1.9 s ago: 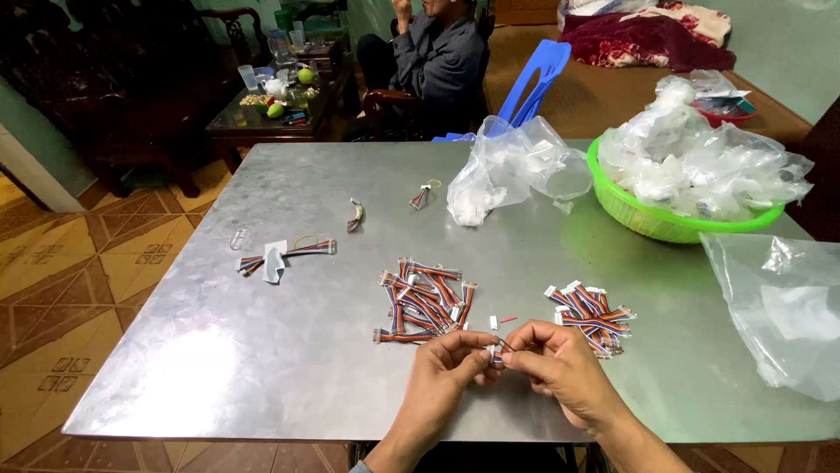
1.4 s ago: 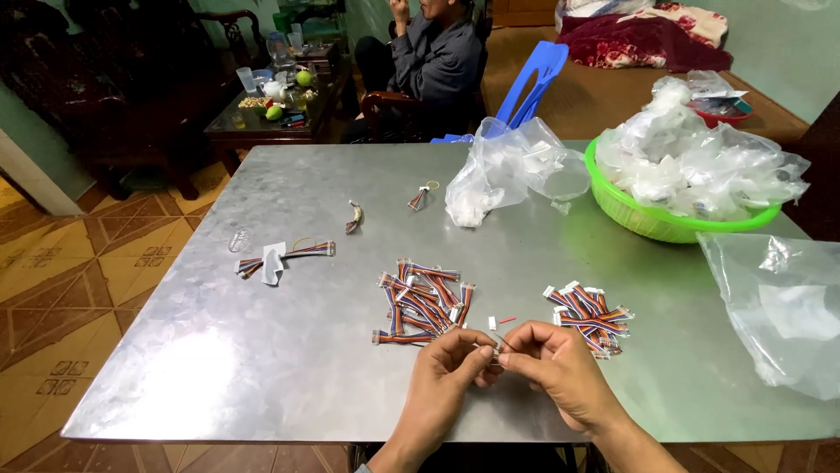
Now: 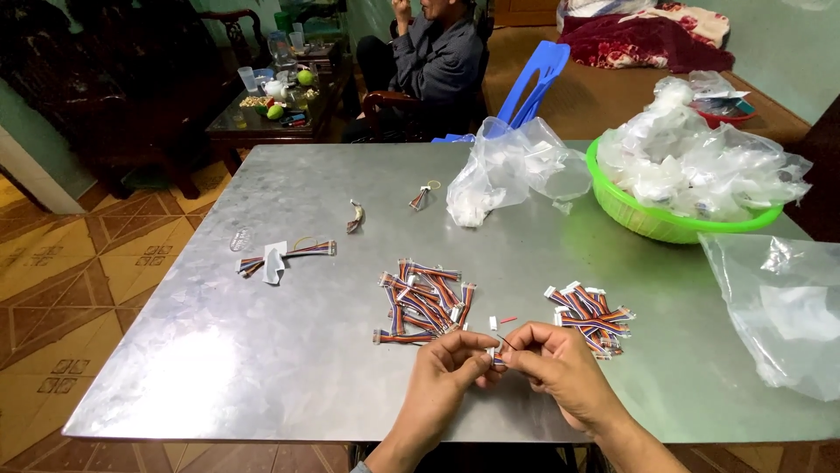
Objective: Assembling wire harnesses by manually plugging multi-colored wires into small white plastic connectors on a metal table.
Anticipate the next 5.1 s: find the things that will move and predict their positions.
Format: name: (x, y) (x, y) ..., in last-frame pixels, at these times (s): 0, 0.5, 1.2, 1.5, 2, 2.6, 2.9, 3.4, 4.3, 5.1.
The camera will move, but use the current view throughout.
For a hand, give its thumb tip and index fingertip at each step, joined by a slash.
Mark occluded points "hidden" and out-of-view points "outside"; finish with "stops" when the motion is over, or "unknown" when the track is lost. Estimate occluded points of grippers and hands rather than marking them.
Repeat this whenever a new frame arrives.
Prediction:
multi-colored wire harness with white connector: (501, 360) (502, 360) (502, 362) (502, 362) (500, 358) (572, 308) (584, 311) hidden hidden hidden
multi-colored ribbon wire bundle: hidden hidden hidden hidden hidden hidden hidden (469, 306) (484, 309) (510, 304)
left hand: (490, 356)/(498, 348) (492, 349)/(496, 348) (493, 353)/(499, 350) (491, 354)/(499, 349) (492, 355)/(497, 347) (458, 351)/(460, 330) (441, 351)/(445, 326) (461, 348)/(460, 332) (472, 347)/(453, 319) (472, 340)/(472, 334)
right hand: (504, 356)/(509, 361) (503, 357)/(512, 361) (512, 358)/(519, 365) (507, 361)/(517, 366) (499, 361)/(510, 362) (558, 315)/(560, 317) (518, 341)/(517, 341) (475, 297)/(473, 295) (495, 289)/(496, 281) (523, 333)/(529, 335)

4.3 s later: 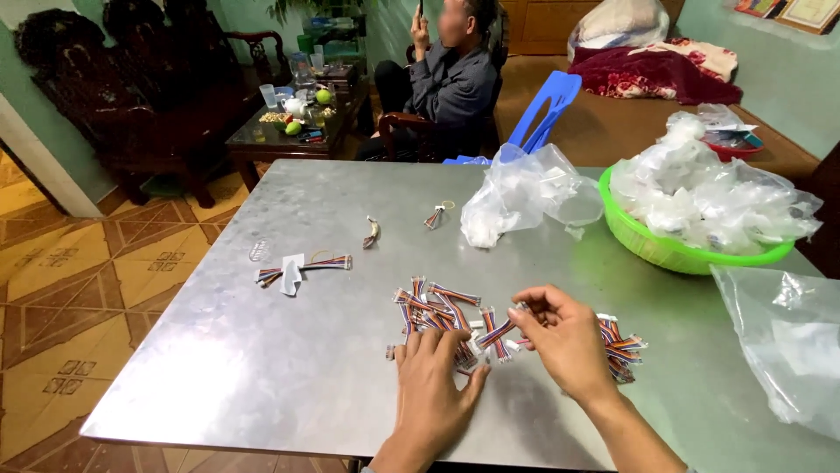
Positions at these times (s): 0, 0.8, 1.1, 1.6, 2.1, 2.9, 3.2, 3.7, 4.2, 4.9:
multi-colored ribbon wire bundle: (499, 331) (524, 328) (508, 376) (526, 370) (527, 368) (534, 393) (515, 363) (515, 369) (554, 364) (550, 362)
left hand: (486, 369)/(468, 340) (487, 362)/(487, 355) (498, 367)/(499, 382) (516, 393)/(518, 394) (521, 394)/(521, 406) (537, 419)/(529, 425) (519, 392)/(506, 393) (509, 377)/(511, 388) (486, 372)/(487, 349) (490, 377)/(483, 373)
right hand: (510, 312)/(512, 304) (537, 357)/(543, 360) (514, 374)/(514, 382) (534, 351)/(537, 373) (511, 386)/(511, 388) (531, 362)/(539, 377) (513, 379)/(516, 382) (520, 372)/(533, 387) (546, 349)/(542, 348) (535, 361)/(534, 361)

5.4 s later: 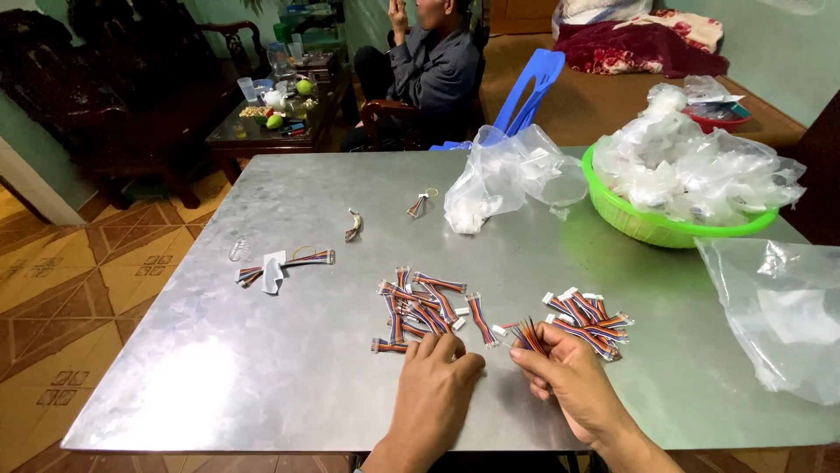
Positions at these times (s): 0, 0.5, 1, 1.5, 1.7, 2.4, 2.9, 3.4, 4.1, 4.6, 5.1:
multi-colored ribbon wire bundle: (534, 346) (524, 352) (520, 358) stops
left hand: (479, 365)/(475, 369) (486, 360)/(494, 348) (483, 360)/(494, 343) (487, 360)/(495, 342) (489, 361)/(497, 344) (486, 362)/(494, 350) (493, 361)/(494, 362) (493, 369)/(495, 350) (494, 370)/(497, 353) (498, 363)/(496, 364) (495, 369)/(497, 352)
right hand: (513, 352)/(514, 351) (507, 362)/(504, 360) (508, 370)/(502, 370) (510, 372)/(508, 371) (509, 368)/(506, 367) (499, 373)/(505, 373) (503, 369)/(505, 365) (511, 370)/(511, 369) (502, 372)/(507, 373) (505, 367)/(507, 366) (512, 371)/(517, 371)

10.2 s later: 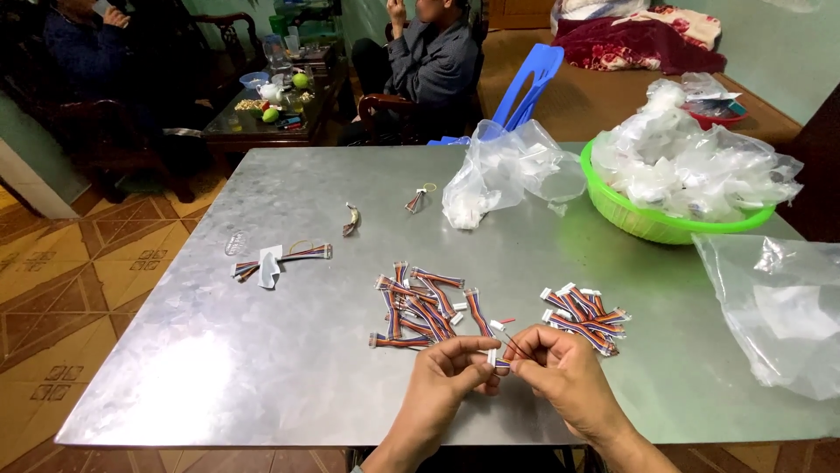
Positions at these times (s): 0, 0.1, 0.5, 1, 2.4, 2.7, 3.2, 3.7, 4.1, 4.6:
multi-colored ribbon wire bundle: (511, 360) (511, 360) (509, 361) (507, 362) (506, 366) (506, 365) (505, 365) (503, 366) (503, 366) (522, 375)

